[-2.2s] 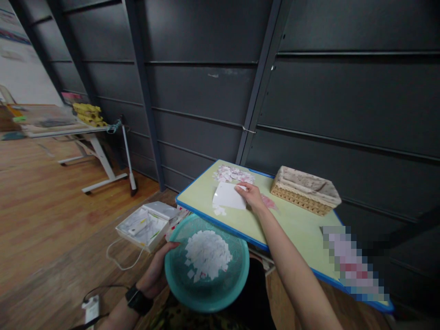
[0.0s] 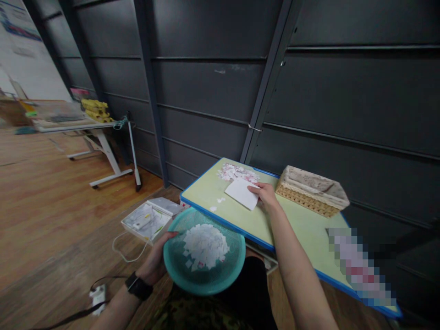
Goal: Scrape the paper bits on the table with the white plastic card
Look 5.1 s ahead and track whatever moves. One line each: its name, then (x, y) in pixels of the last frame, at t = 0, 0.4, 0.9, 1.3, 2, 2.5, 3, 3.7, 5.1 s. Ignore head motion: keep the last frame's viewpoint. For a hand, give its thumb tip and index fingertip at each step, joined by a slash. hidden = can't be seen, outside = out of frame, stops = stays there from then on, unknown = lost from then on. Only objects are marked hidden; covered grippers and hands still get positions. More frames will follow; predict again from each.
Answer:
white plastic card: (242, 192) (228, 201) (236, 186) (246, 180) (237, 177) (243, 181) (247, 182) (247, 184) (245, 186)
teal plastic basket: (204, 251) (204, 252) (203, 252) (203, 252) (208, 262) stops
white and pink paper bits: (237, 172) (237, 172) (237, 172) (237, 172) (228, 171) (230, 173) stops
left hand: (181, 236)/(182, 237) (180, 235)/(181, 237) (179, 236)/(180, 238) (178, 236)/(180, 237) (184, 241)/(187, 244) stops
right hand: (247, 189)/(248, 189) (235, 196)/(238, 198) (247, 182)/(245, 182) (255, 178)/(254, 177) (242, 177)/(242, 174) (249, 176)/(249, 175) (255, 175)/(253, 174) (257, 176)/(255, 176) (253, 178)/(252, 177)

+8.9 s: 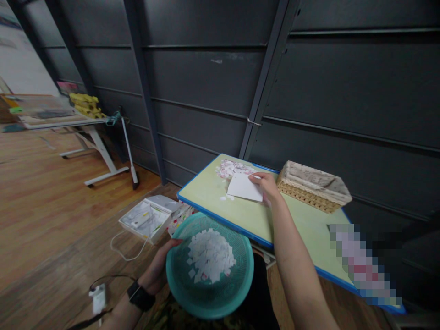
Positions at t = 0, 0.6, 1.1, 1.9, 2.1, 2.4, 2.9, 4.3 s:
teal plastic basket: (210, 265) (210, 265) (210, 265) (210, 265) (210, 265) (210, 265) (210, 264) (209, 256)
right hand: (249, 178)/(249, 178) (250, 178)/(250, 178) (251, 176)/(249, 176) (248, 176)/(248, 176) (247, 178)/(247, 178) (249, 179)/(248, 178) (250, 180)/(250, 179) (243, 186)/(244, 187)

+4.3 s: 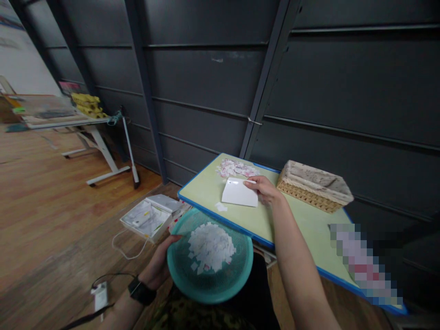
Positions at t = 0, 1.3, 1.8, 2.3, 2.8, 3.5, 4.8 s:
white plastic card: (239, 192) (225, 190) (243, 182) (237, 178) (244, 184) (255, 192) (244, 174)
white and pink paper bits: (236, 169) (236, 169) (236, 169) (227, 167) (231, 168) stops
right hand: (243, 185)/(245, 186) (234, 183)/(232, 182) (250, 172)/(249, 172) (244, 172)/(243, 169) (248, 175)/(246, 174) (258, 183)/(256, 182) (251, 171)/(252, 170)

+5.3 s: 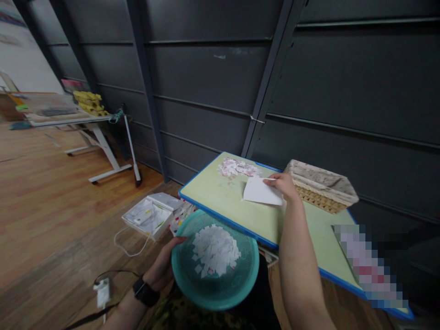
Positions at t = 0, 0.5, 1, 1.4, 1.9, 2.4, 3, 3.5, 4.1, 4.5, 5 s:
white plastic card: (262, 192) (260, 192) (239, 200) (248, 174) (240, 175) (236, 176) (232, 176) (237, 184) (207, 188) (246, 187) (268, 173)
teal plastic basket: (215, 259) (215, 259) (215, 260) (215, 259) (215, 261) (216, 261) (215, 261) (216, 261) (214, 266) (219, 268) (221, 269)
left hand: (189, 241)/(191, 243) (189, 241)/(191, 243) (188, 241)/(191, 244) (188, 242)/(191, 242) (189, 242)/(190, 244) (189, 242)/(193, 239) (189, 242)/(194, 238) (188, 241)/(193, 240) (191, 243)/(195, 237) (193, 245)/(197, 248) (196, 249)/(199, 250)
right hand: (264, 181)/(266, 183) (263, 183)/(264, 185) (241, 189)/(242, 190) (256, 170)/(257, 170) (246, 174)/(246, 173) (243, 175)/(243, 173) (241, 176)/(239, 175) (244, 181)/(247, 185) (204, 198)/(203, 193) (253, 195)/(250, 195) (279, 168)/(278, 168)

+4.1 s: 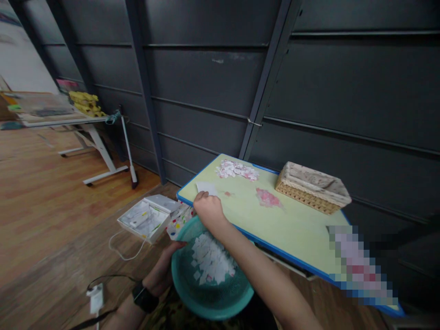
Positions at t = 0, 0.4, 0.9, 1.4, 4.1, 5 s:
white plastic card: (206, 190) (244, 189) (265, 174) (239, 171) (239, 176) (246, 179)
teal plastic basket: (212, 268) (217, 270) (219, 271) (220, 272) hidden (226, 282)
white and pink paper bits: (236, 171) (236, 171) (236, 171) (236, 171) (227, 169) (228, 170)
left hand: (189, 245)/(194, 239) (192, 248)/(195, 250) (194, 251)/(197, 252) (193, 253)/(195, 258) unknown
right hand: (202, 200)/(201, 195) (250, 196)/(248, 196) (276, 170)/(275, 170) (247, 171)/(247, 168) (246, 172)/(246, 170) (254, 171)/(254, 171)

